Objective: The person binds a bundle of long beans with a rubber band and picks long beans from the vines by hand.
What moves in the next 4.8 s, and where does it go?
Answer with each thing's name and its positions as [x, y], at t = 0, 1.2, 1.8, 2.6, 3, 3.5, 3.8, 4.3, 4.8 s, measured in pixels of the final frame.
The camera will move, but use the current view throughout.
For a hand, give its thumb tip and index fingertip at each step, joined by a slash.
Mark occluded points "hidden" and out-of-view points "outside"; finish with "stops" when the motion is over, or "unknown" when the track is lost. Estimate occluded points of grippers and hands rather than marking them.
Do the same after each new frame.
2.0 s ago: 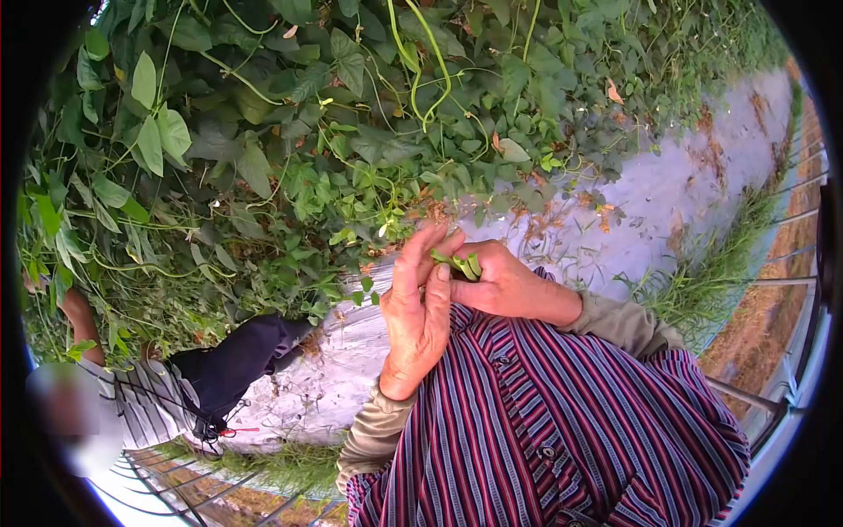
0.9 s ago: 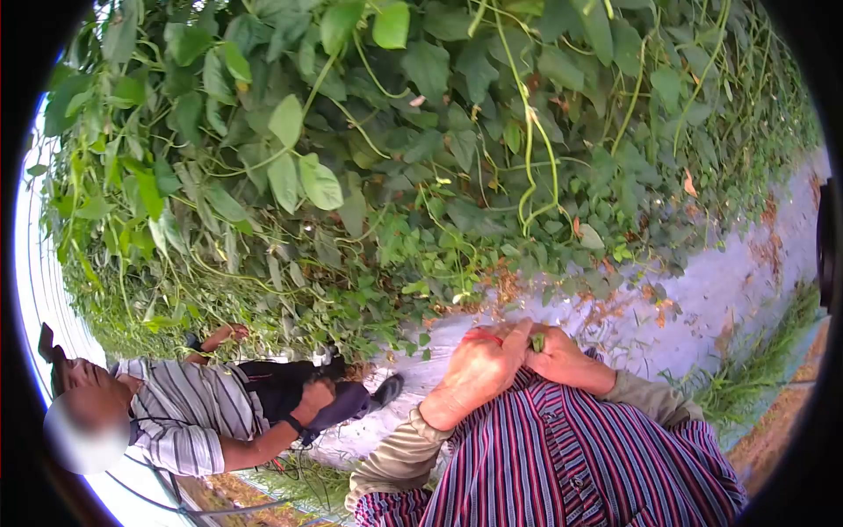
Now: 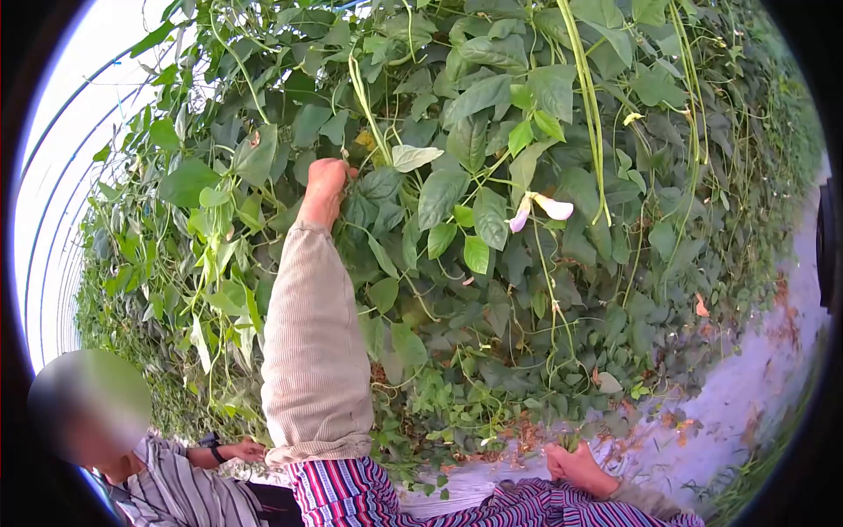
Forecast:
bundle of long beans: hidden hidden hidden hidden hidden hidden hidden [569, 406] [572, 243]
curved long bean: [370, 116] [372, 118] [366, 126] hidden hidden hidden hidden [272, 270] [486, 422]
left hand: [344, 164]/[351, 166] [362, 54]/[346, 63] [344, 65]/[358, 61] [404, 71]/[413, 67] [386, 43]/[378, 44] [406, 22]/[405, 29] [397, 53]/[394, 59] [278, 296]/[277, 286] [545, 322]/[534, 312]
right hand: [548, 448]/[554, 460] [557, 414]/[562, 426] [539, 404]/[544, 418] [557, 384]/[555, 404] [563, 379]/[558, 391] [560, 385]/[559, 398] [555, 376]/[560, 391] [568, 403]/[576, 415] [530, 246]/[519, 268]

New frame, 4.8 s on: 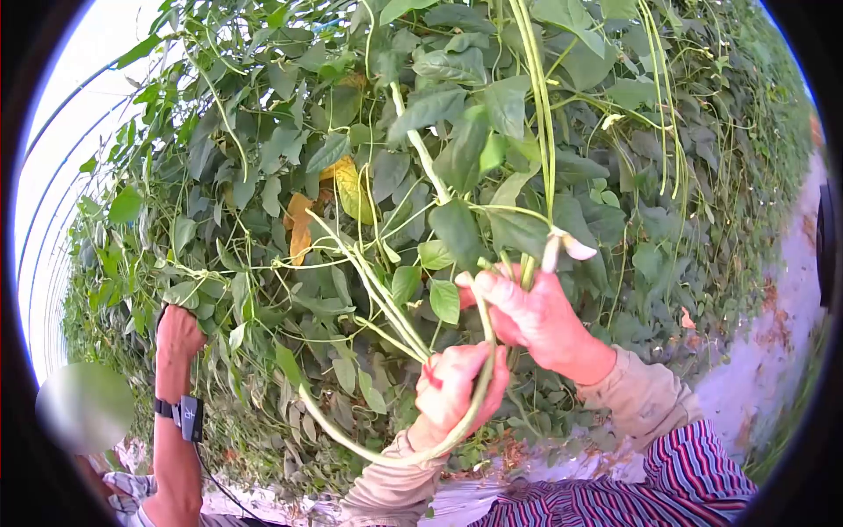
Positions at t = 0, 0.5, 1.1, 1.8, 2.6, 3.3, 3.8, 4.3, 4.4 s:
bundle of long beans: [527, 274] [599, 247] [577, 251] [545, 270] [528, 274] [652, 298] [747, 355] [735, 347] [732, 345]
curved long bean: [441, 445] [593, 318] [560, 305] hidden hidden hidden hidden hidden hidden
long green bean: hidden [375, 213] [406, 128] [409, 124] [412, 119] [481, 174] [650, 335] [653, 354] hidden
left hand: [503, 351]/[487, 342] [377, 94]/[382, 95] [382, 39]/[381, 44] [388, 30]/[394, 26] [381, 41]/[382, 38] [384, 57]/[397, 44] [744, 342]/[755, 321] [805, 359]/[809, 341] [806, 361]/[809, 345]
right hand: [483, 279]/[475, 299] [600, 210]/[590, 220] [557, 252]/[556, 253] [530, 277]/[530, 270] [512, 279]/[516, 273] [621, 307]/[628, 282] [710, 384]/[723, 322] [752, 393]/[752, 375] [756, 396]/[755, 385]

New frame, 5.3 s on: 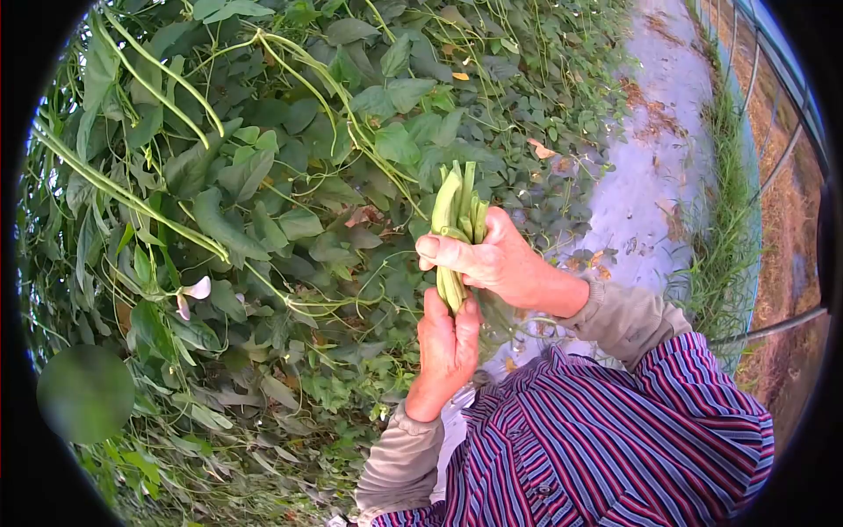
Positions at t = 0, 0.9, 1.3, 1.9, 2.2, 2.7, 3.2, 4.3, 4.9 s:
bundle of long beans: [454, 237] [447, 300] [439, 300] [424, 296] [410, 296] [411, 284] [415, 284] [492, 186] [550, 83]
long green bean: hidden hidden hidden hidden hidden hidden hidden [77, 279] [333, 160]
left hand: [469, 299]/[460, 297] [460, 340]/[439, 342] [134, 342]/[144, 328] [117, 201]/[121, 202] [118, 171]/[118, 169] [87, 175]/[84, 169] [64, 174]/[67, 170] [78, 216]/[84, 209] [535, 111]/[509, 34]
right hand: [423, 247]/[434, 260] [419, 281]/[431, 310] [420, 241]/[437, 259] [415, 219]/[428, 237] [398, 220]/[407, 234] [395, 214]/[401, 226] [415, 207]/[411, 220] [472, 164]/[481, 164] [528, 127]/[503, 106]

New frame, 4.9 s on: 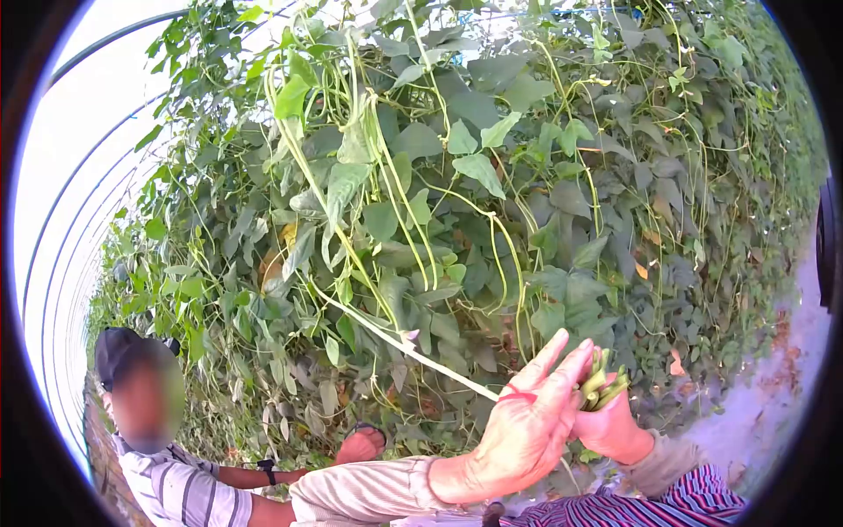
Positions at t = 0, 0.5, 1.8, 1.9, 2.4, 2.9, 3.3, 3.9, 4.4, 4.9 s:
bundle of long beans: [599, 385] [631, 369] [636, 373] [638, 375] [651, 393] [640, 393] [640, 400] [603, 407] [621, 411] [601, 411]
long green bean: [435, 366] [521, 424] hidden hidden hidden hidden hidden hidden hidden hidden
long green bean: hidden hidden hidden hidden hidden [320, 145] [336, 190] hidden hidden hidden
left hand: [567, 401]/[585, 346] [440, 165]/[436, 142] [323, 127]/[326, 125] [334, 127]/[335, 125] [327, 85]/[335, 91] [323, 90]/[321, 91] [294, 144]/[304, 141] [576, 406]/[579, 390] [539, 345]/[540, 323] [346, 84]/[350, 87]
right hand: [555, 408]/[557, 384] [666, 321]/[651, 343] [656, 323]/[655, 338] [653, 327]/[652, 338] [669, 346]/[670, 349] [656, 348]/[658, 351] [653, 359]/[654, 367] [578, 427]/[580, 411] [603, 412]/[608, 406] [594, 390]/[598, 383]

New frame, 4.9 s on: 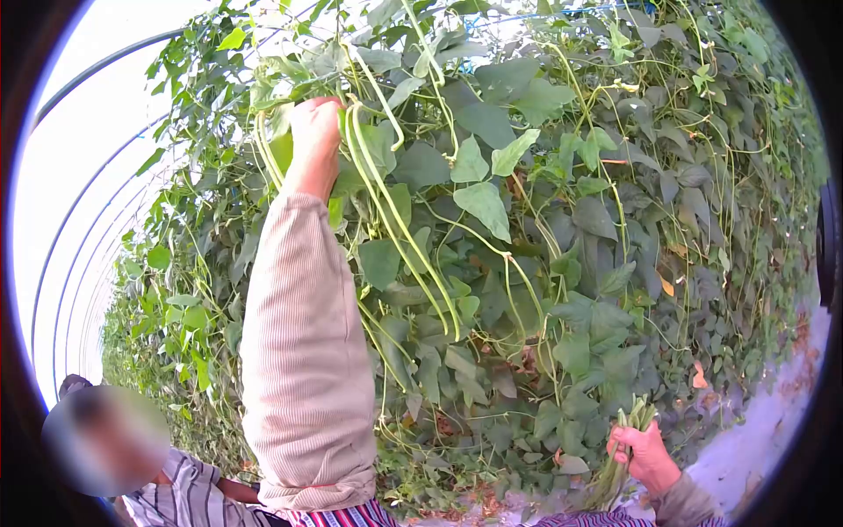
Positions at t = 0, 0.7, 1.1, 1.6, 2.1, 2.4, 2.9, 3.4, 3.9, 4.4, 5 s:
bundle of long beans: [622, 455] [636, 440] [647, 443] [660, 438] [663, 437] [659, 441] [604, 478] [607, 474] [637, 478] [637, 479] [626, 485]
long green bean: [375, 90] [303, 107] [424, 119] [365, 164] [395, 262] [515, 340] hidden hidden hidden hidden hidden
left hand: [337, 103]/[342, 105] [342, 75]/[348, 80] [379, 97]/[386, 109] [379, 126]/[369, 128] [383, 125]/[380, 110] [507, 369]/[527, 345] [576, 470]/[578, 462] [587, 463]/[594, 457] [476, 389]/[478, 389] [459, 342]/[457, 338] [453, 343]/[454, 338]
right hand: [616, 433]/[621, 424] [630, 424]/[637, 416] [644, 423]/[648, 413] [653, 426]/[656, 416] [658, 427]/[659, 422] [651, 435]/[651, 431] [586, 481]/[588, 474] [589, 481]/[594, 481] [629, 477]/[631, 480] [632, 478]/[633, 482] [618, 487]/[621, 490]

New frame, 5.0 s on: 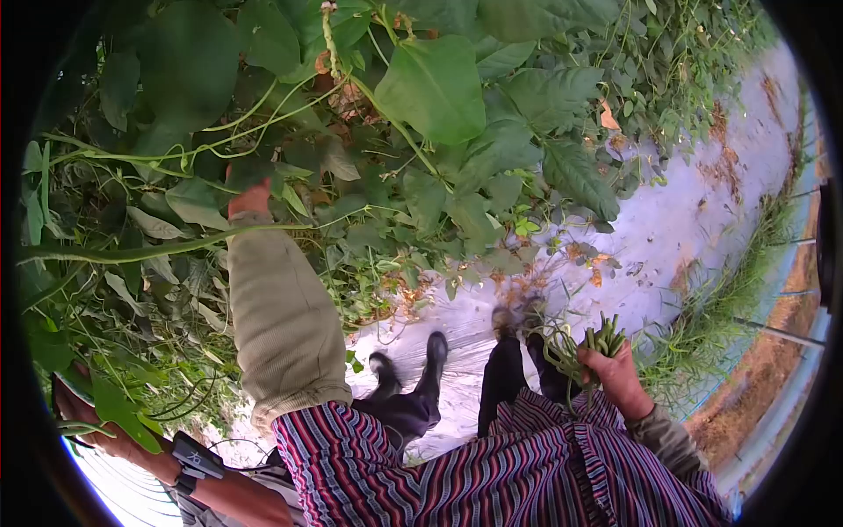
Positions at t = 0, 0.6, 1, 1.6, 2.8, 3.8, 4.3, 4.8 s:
bundle of long beans: [593, 349] [595, 357] [588, 354] [578, 374] [603, 353] [686, 343] [651, 310] [671, 243]
long green bean: hidden hidden hidden [270, 236] [503, 367] hidden hidden hidden
left hand: [233, 154]/[234, 144] [236, 134]/[241, 125] [220, 196]/[228, 182] [199, 198]/[203, 196] [572, 354]/[575, 339] [305, 210]/[305, 195] [266, 147]/[271, 137] [288, 213]/[286, 199]
right hand: [582, 353]/[587, 357] [580, 362]/[581, 366] [577, 358]/[579, 365] [563, 374]/[567, 379] [576, 370]/[580, 363] [675, 341]/[672, 336] [639, 303]/[635, 298] [655, 255]/[655, 250]

